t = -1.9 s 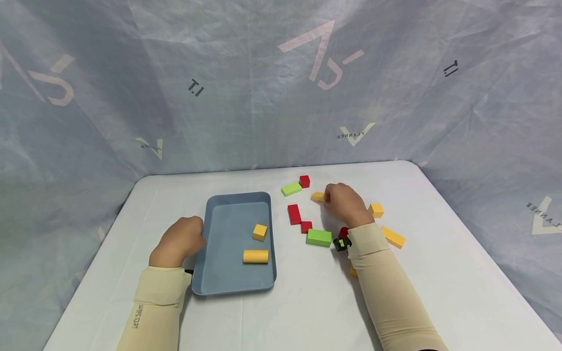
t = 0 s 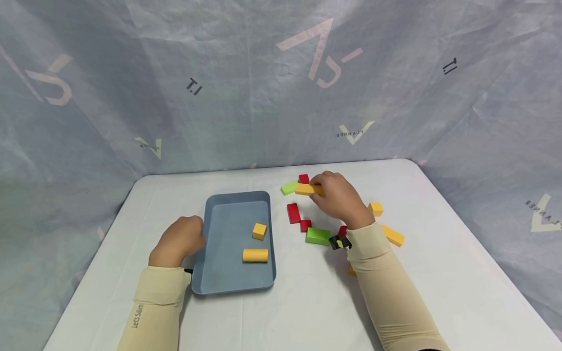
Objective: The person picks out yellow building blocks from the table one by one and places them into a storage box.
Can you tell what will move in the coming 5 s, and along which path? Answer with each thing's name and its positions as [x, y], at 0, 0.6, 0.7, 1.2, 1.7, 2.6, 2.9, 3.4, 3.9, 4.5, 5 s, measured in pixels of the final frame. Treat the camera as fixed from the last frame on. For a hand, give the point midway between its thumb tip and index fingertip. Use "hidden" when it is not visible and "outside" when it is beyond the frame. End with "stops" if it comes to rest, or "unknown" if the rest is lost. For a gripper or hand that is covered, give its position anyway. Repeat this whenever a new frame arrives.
long flat yellow block: [308, 189] [303, 189] [302, 189] [291, 194] [286, 198] [279, 202] [277, 205] [273, 209] [269, 213] [266, 218] [264, 221]
right hand: [311, 192] [305, 192] [304, 192] [294, 197] [289, 200] [282, 205] [280, 207] [276, 210] [273, 216] [270, 219] [268, 221]

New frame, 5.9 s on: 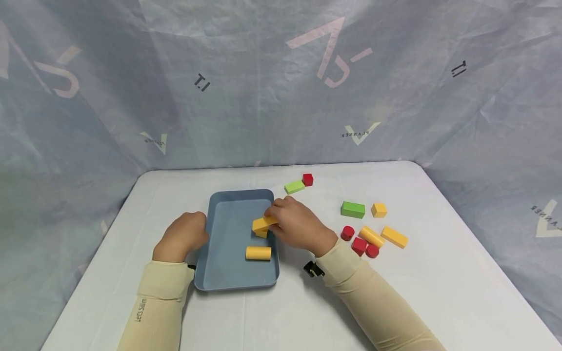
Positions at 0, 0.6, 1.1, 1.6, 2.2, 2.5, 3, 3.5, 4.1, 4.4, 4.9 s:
long flat yellow block: [265, 223] [263, 224] [263, 225] [262, 225] [262, 226] [262, 225] [264, 225] [260, 226] [256, 241] stops

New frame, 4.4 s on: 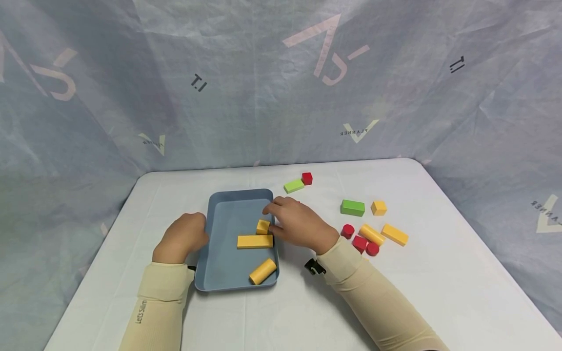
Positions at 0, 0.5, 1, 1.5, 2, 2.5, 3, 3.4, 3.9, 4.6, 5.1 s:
right hand: [268, 224] [273, 219] [277, 216] [288, 209] [296, 204] [301, 200] [312, 195] [321, 193] [330, 189] [355, 196] [368, 198]

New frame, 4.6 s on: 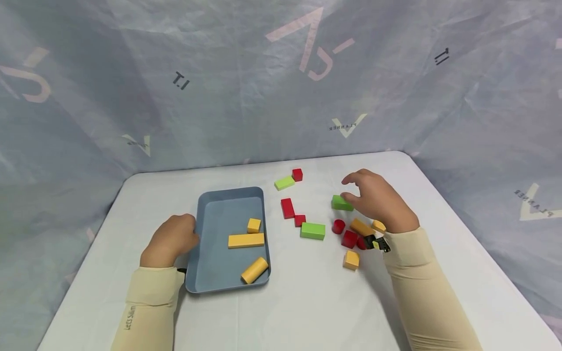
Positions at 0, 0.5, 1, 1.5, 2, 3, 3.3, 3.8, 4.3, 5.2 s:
right hand: [344, 192] [357, 193] [363, 195] [363, 197] [363, 199] [362, 201] [361, 202] [360, 206] [360, 206] [364, 203]

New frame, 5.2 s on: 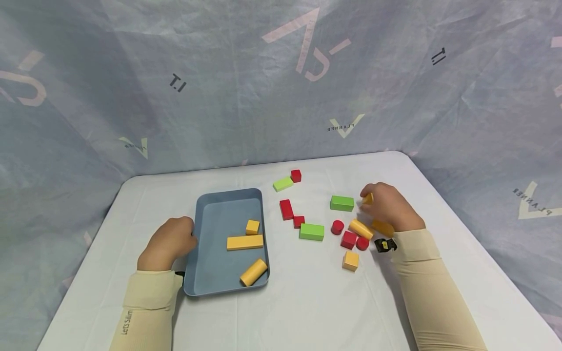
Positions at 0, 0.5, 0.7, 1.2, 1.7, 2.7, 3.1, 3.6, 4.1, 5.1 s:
small yellow cube: [368, 199] [369, 197] [369, 196] [366, 194] [361, 195] [344, 200] [337, 204] [325, 209] [318, 211] [288, 210]
right hand: [363, 203] [364, 202] [362, 201] [359, 199] [354, 198] [337, 204] [330, 207] [319, 214] [313, 216] [283, 217]

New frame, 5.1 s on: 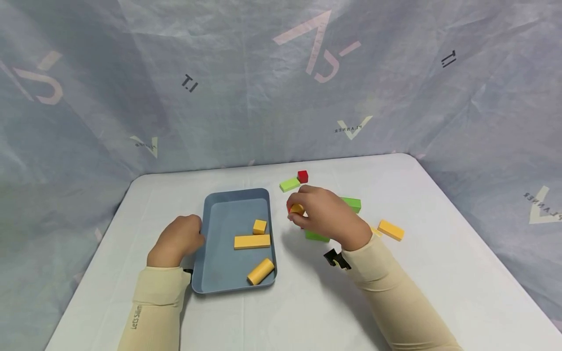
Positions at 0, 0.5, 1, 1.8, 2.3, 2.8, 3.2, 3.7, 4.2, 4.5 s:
small yellow cube: [297, 210] [292, 215] [279, 222] [265, 238] [263, 246] stops
right hand: [291, 217] [285, 222] [275, 226] [262, 240] [260, 251] [260, 250] [261, 249] [263, 248] [266, 245] [271, 247]

